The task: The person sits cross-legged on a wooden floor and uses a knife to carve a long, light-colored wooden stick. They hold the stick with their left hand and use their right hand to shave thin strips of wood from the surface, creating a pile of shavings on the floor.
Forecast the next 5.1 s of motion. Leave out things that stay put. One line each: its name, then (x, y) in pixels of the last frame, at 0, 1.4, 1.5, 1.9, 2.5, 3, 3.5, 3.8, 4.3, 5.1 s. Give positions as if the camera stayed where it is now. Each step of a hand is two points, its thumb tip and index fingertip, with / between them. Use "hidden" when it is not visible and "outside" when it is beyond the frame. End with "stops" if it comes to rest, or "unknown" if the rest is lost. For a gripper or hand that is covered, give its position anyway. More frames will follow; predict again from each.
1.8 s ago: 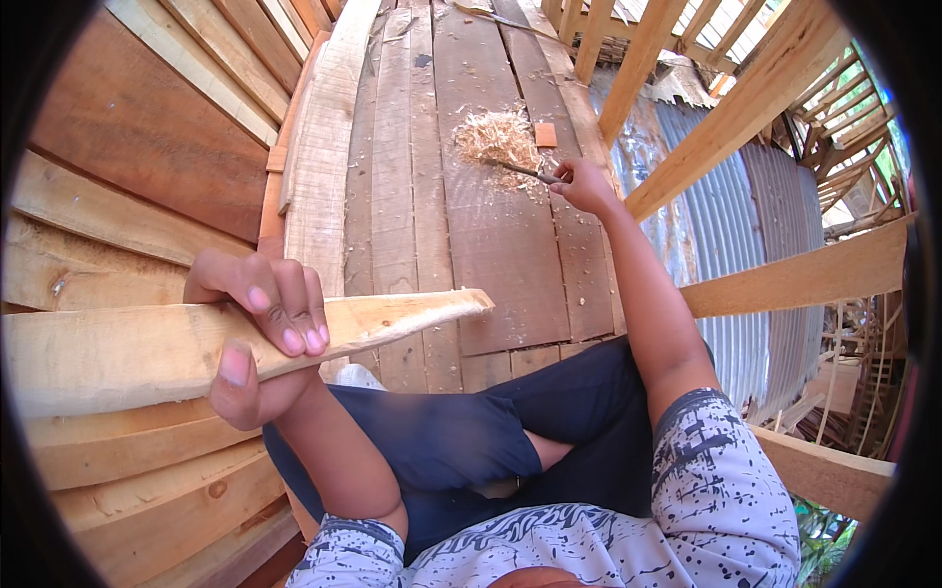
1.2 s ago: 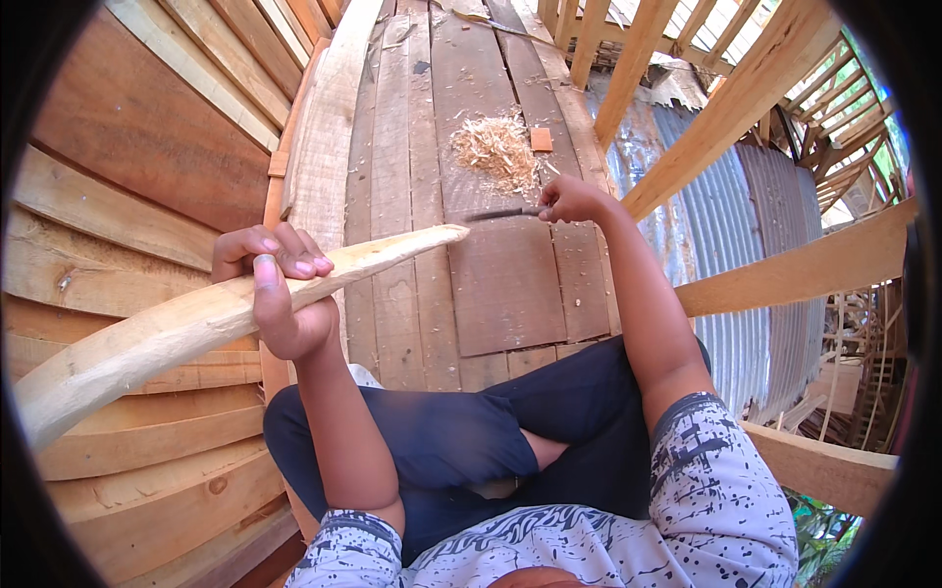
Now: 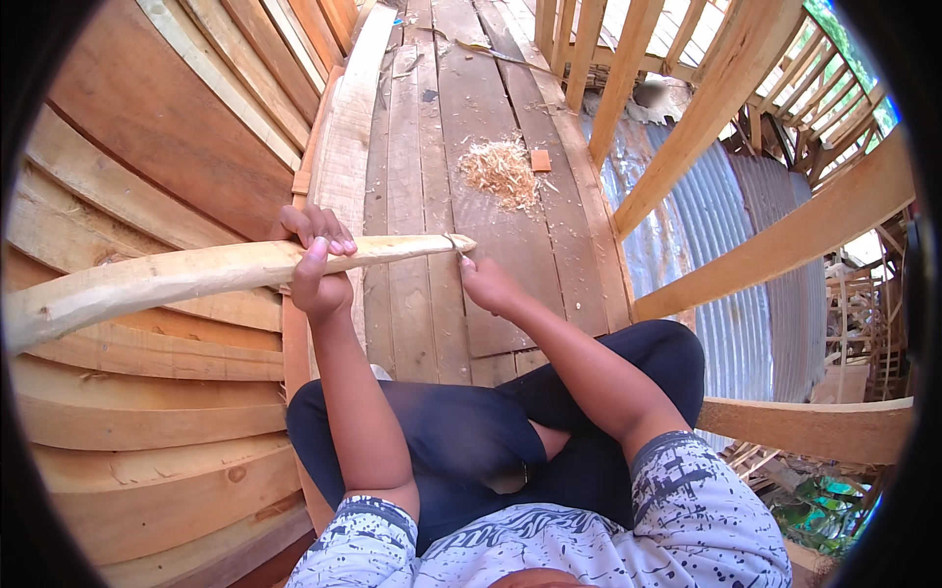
long light wooden stick: (258, 265) (279, 271) (281, 270) (282, 268) (279, 272) (286, 266) stops
carving knife: (453, 245) (408, 248) (418, 247) (439, 234) (393, 239) (456, 238) (420, 241) (437, 242) (403, 236) (438, 226)
left hand: (317, 242)/(310, 246) (289, 235)/(295, 252) (287, 234)/(293, 251) (288, 232)/(294, 252) (284, 234)/(291, 251) (290, 228)/(297, 245) (286, 228)/(293, 249) stops
right hand: (454, 259)/(461, 281) (429, 254)/(441, 281) (439, 251)/(449, 277) (440, 249)/(448, 275) (424, 261)/(436, 284) (460, 249)/(467, 277) (435, 254)/(443, 283) (442, 249)/(450, 276) stops

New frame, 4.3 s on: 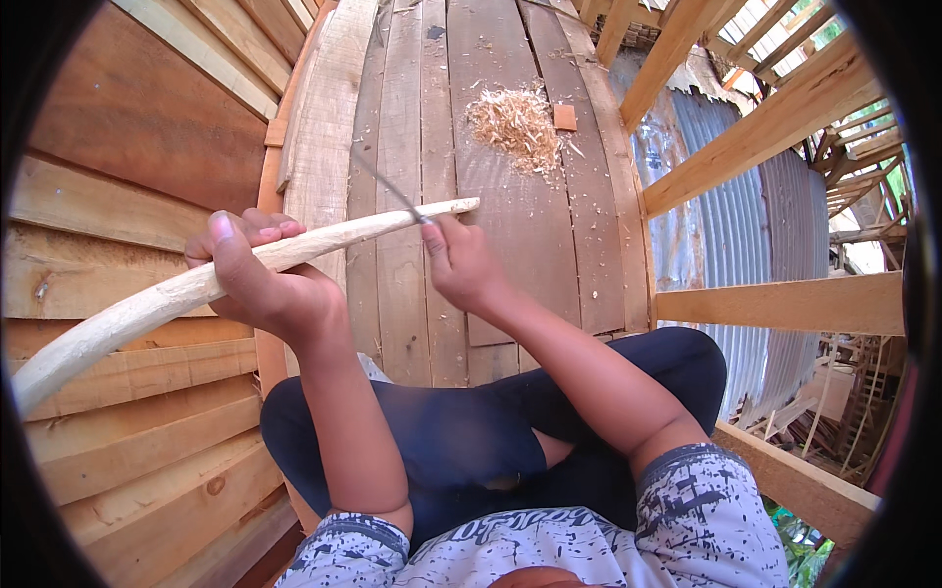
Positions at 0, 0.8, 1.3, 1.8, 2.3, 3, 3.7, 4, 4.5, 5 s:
carving knife: (400, 197) (444, 187) (405, 209) (446, 192) (407, 204) (402, 195) (419, 192) (419, 191) (415, 220) (425, 192)
left hand: (221, 209)/(235, 235) (225, 213)/(236, 234) (229, 229)/(239, 249) (231, 222)/(242, 243) (227, 231)/(239, 251) (230, 228)/(241, 249) (228, 217)/(241, 240) (231, 219)/(241, 242) (252, 277)/(239, 252) (255, 266)/(244, 240)
right hand: (448, 218)/(453, 245) (452, 215)/(459, 246) (431, 226)/(447, 260) (457, 215)/(468, 248) (435, 224)/(446, 254) (438, 228)/(449, 254) (451, 222)/(455, 244) (450, 220)/(454, 244) (439, 226)/(454, 263) (443, 219)/(454, 255)

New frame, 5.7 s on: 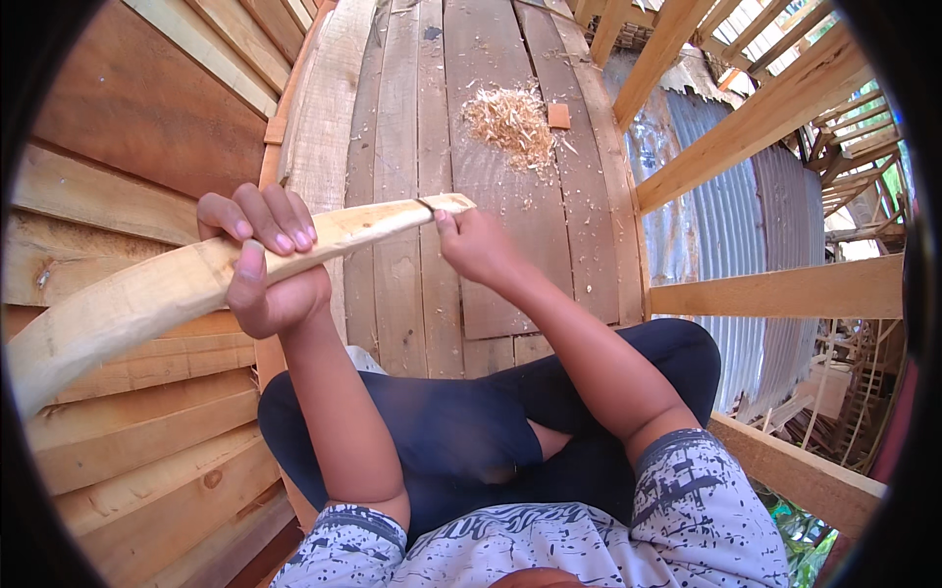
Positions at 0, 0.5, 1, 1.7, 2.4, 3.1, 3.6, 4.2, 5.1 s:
long light wooden stick: (221, 269) (221, 274) (222, 269) (214, 278) (219, 274) (212, 280) (218, 261) (204, 261) (181, 378)
carving knife: (425, 206) (388, 218) (425, 204) (401, 196) (403, 212) (373, 211) (458, 200) (442, 194) (536, 173)
left hand: (252, 252)/(242, 232) (250, 254)/(241, 231) (250, 253)/(238, 233) (244, 259)/(235, 236) (242, 249)/(237, 231) (240, 249)/(243, 236) (262, 215)/(260, 211) (269, 211)/(251, 213) (233, 409)/(231, 292)
right hand: (433, 214)/(452, 249) (427, 223)/(445, 257) (435, 222)/(451, 254) (427, 219)/(445, 251) (424, 222)/(448, 262) (405, 236)/(429, 272) (470, 209)/(479, 243) (458, 213)/(470, 226) (558, 188)/(560, 175)

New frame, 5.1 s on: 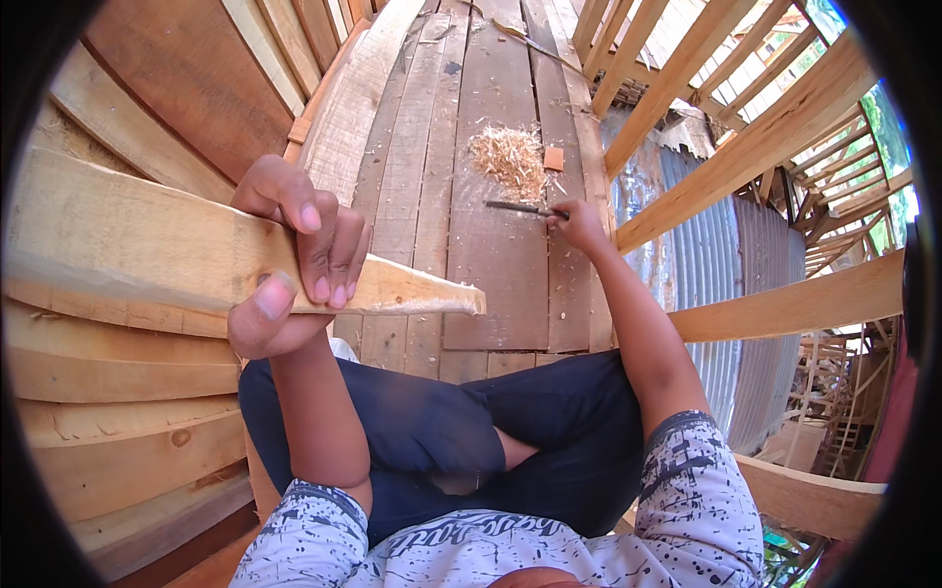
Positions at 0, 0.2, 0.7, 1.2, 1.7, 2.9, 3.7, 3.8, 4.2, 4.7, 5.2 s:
long light wooden stick: (235, 262) (255, 261) (237, 273) (230, 279) (230, 285) (224, 285) (246, 271) (249, 270) (250, 280) (247, 270) (241, 251)
carving knife: (528, 209) (502, 266) (530, 288) (542, 219) (551, 221) (458, 234) (460, 249) (486, 215) (497, 212) (532, 199) (541, 205)
left hand: (275, 295)/(300, 209) (269, 308)/(300, 220) (240, 328)/(278, 225) (233, 336)/(274, 226) (234, 332)/(269, 237) (240, 328)/(275, 242) (292, 315)/(319, 237) (300, 323)/(326, 240) (302, 335)/(330, 231) (291, 297)/(308, 208) (293, 255)/(303, 189)
right hand: (546, 225)/(549, 213) (526, 260)/(519, 247) (553, 276)/(541, 265) (567, 231)/(567, 217) (573, 231)/(574, 216) (491, 235)/(489, 227) (499, 250)/(489, 240) (516, 230)/(511, 218) (524, 226)/(520, 216) (561, 216)/(557, 205) (572, 220)/(569, 211)

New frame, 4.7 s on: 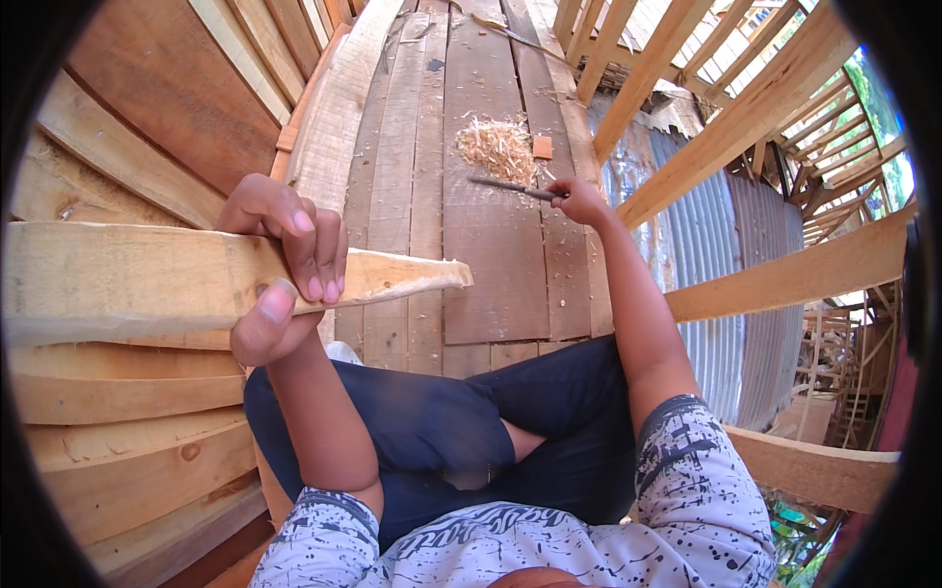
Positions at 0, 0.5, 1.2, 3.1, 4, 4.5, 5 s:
long light wooden stick: (235, 278) (229, 260) (248, 239) (244, 244) (241, 237) (249, 235) (261, 237)
carving knife: (523, 190) (532, 195) (482, 194) (477, 189) (480, 168) stops
left hand: (280, 301)/(291, 212) (280, 260)/(286, 194) (288, 219)/(295, 176) (289, 224)/(289, 184) (302, 217)/(307, 183) (305, 219)/(310, 183) (311, 224)/(315, 185)
right hand: (553, 204)/(548, 194) (564, 208)/(560, 199) (512, 209)/(507, 200) (505, 205)/(494, 190) (495, 196)/(493, 190) (495, 202)/(483, 182) (495, 203)/(485, 176)

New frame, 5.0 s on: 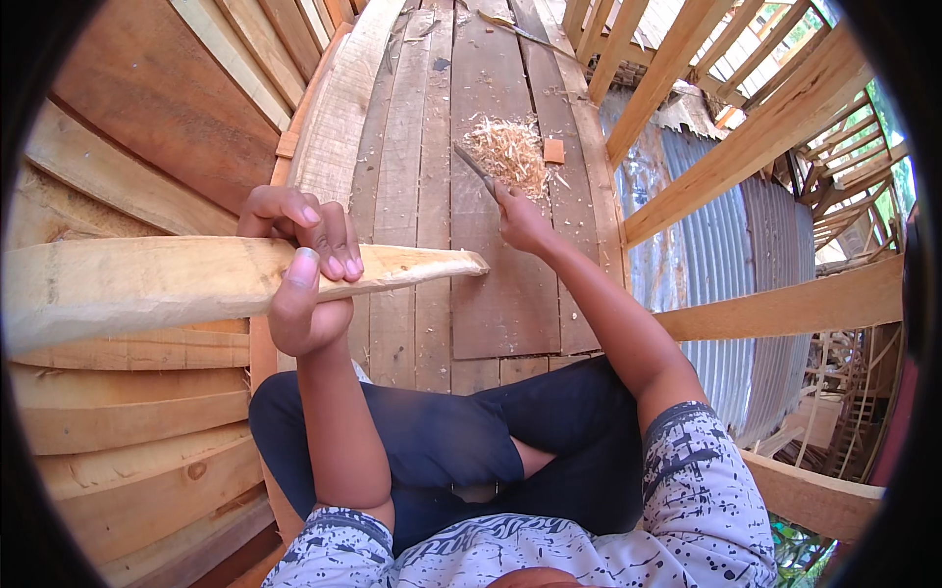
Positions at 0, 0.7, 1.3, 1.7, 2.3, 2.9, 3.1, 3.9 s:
long light wooden stick: (250, 275) (215, 254) (245, 279) (262, 304) (244, 285) (252, 285) (256, 285) (248, 286)
carving knife: (483, 175) (559, 200) (537, 180) (436, 201) (399, 238) (432, 231) (439, 206) (429, 236)
left hand: (303, 260)/(307, 214) (310, 228)/(300, 218) (291, 251)/(286, 222) (310, 261)/(290, 261) (293, 250)/(282, 245) (294, 240)/(276, 241) (291, 237)/(277, 242) (283, 235)/(275, 245)
right hand: (505, 210)/(495, 181) (560, 217)/(560, 219) (565, 208)/(566, 204) (462, 238)/(474, 254) (429, 239)/(441, 269) (454, 231)/(460, 263) (451, 231)/(458, 265) (448, 238)/(455, 266)

